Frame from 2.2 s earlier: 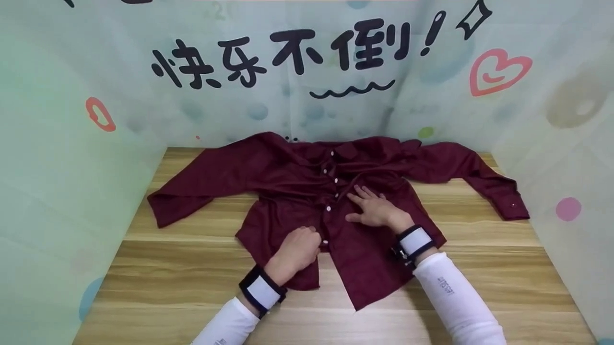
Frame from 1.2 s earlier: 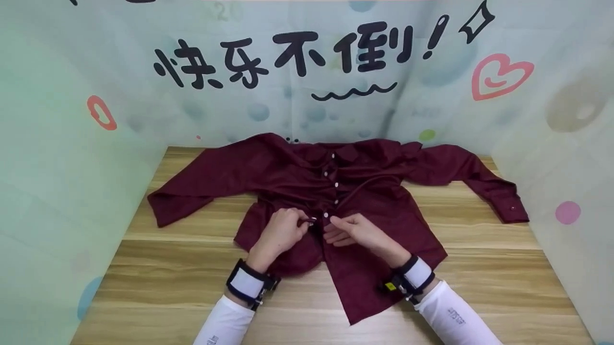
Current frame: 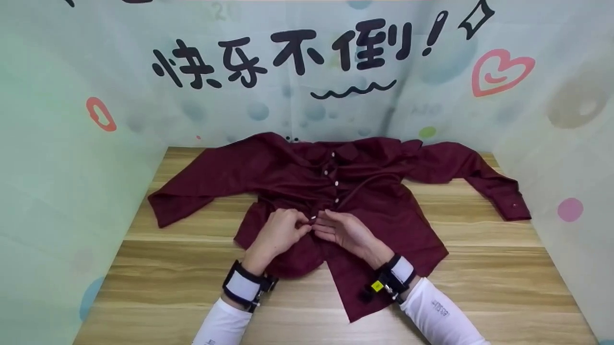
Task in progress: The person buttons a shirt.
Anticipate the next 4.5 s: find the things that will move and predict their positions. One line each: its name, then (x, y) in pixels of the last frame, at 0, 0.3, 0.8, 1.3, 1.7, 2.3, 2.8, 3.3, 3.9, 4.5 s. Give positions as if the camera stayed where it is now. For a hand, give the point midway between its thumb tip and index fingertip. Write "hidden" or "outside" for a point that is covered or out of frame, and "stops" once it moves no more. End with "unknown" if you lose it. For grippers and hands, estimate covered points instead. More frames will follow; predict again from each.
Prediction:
left hand: (309, 218) (314, 230) (310, 230) (310, 223) (313, 222) (303, 224) stops
right hand: (318, 207) (315, 215) (317, 222) (317, 214) (316, 214) (325, 242) (329, 251) (336, 247) (340, 244) (359, 239)

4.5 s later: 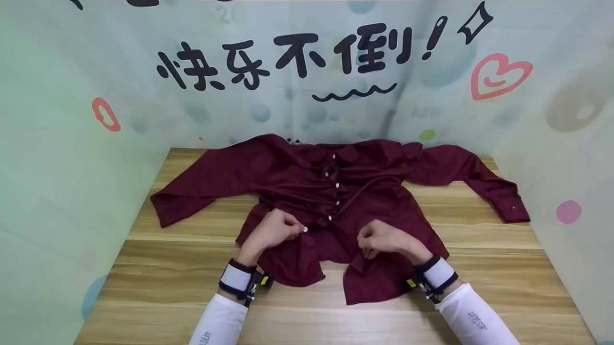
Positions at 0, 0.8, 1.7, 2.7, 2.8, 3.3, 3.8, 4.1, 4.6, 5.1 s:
left hand: (302, 224) (309, 225) (302, 223) (301, 223) (301, 223) (302, 223) (304, 224) (310, 224) (317, 220) (321, 218)
right hand: (359, 240) (343, 224) (332, 256) (363, 222) (373, 218) (378, 212) (370, 226) (349, 224) (330, 218) (327, 218)

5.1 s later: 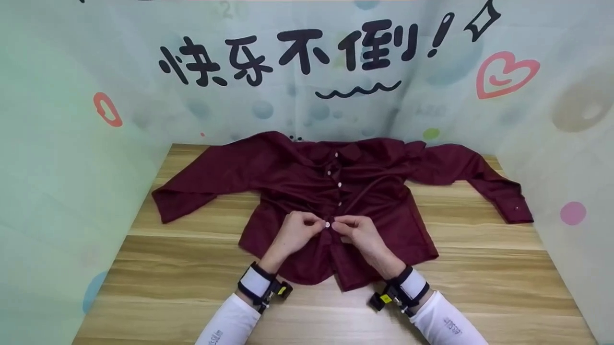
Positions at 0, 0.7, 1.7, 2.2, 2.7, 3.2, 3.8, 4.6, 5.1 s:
left hand: (323, 216) (323, 220) (325, 219) (325, 218) (325, 219) (324, 224) (264, 201) (253, 221) (302, 211)
right hand: (329, 217) (328, 219) (327, 219) (329, 221) (330, 220) (331, 226) (405, 204) (429, 224) (403, 207)

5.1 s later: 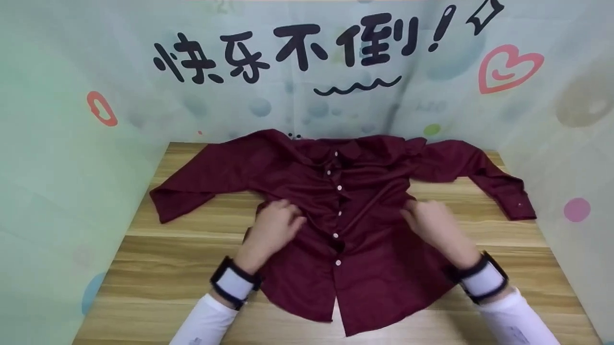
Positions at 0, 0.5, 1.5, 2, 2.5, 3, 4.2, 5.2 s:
burgundy button-up shirt: (341, 213) (335, 212) (330, 220) (330, 222) (328, 227) (330, 224) (325, 220) (328, 216)
left hand: (301, 210) (343, 226) (338, 239) (331, 239) (326, 246) (326, 219) (282, 212) (329, 229)
right hand: (404, 206) (326, 170) (327, 146) (337, 147) (338, 148) (330, 154) (371, 214) (342, 188)

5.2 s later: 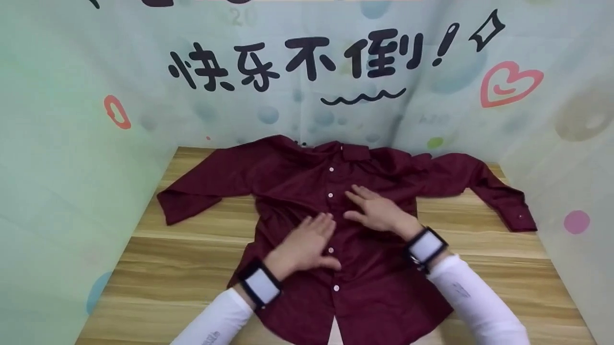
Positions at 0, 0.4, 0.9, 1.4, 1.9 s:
left hand: (333, 235) (347, 263) (319, 213) unknown
right hand: (346, 195) (332, 188) (337, 156) (341, 159) (352, 155)

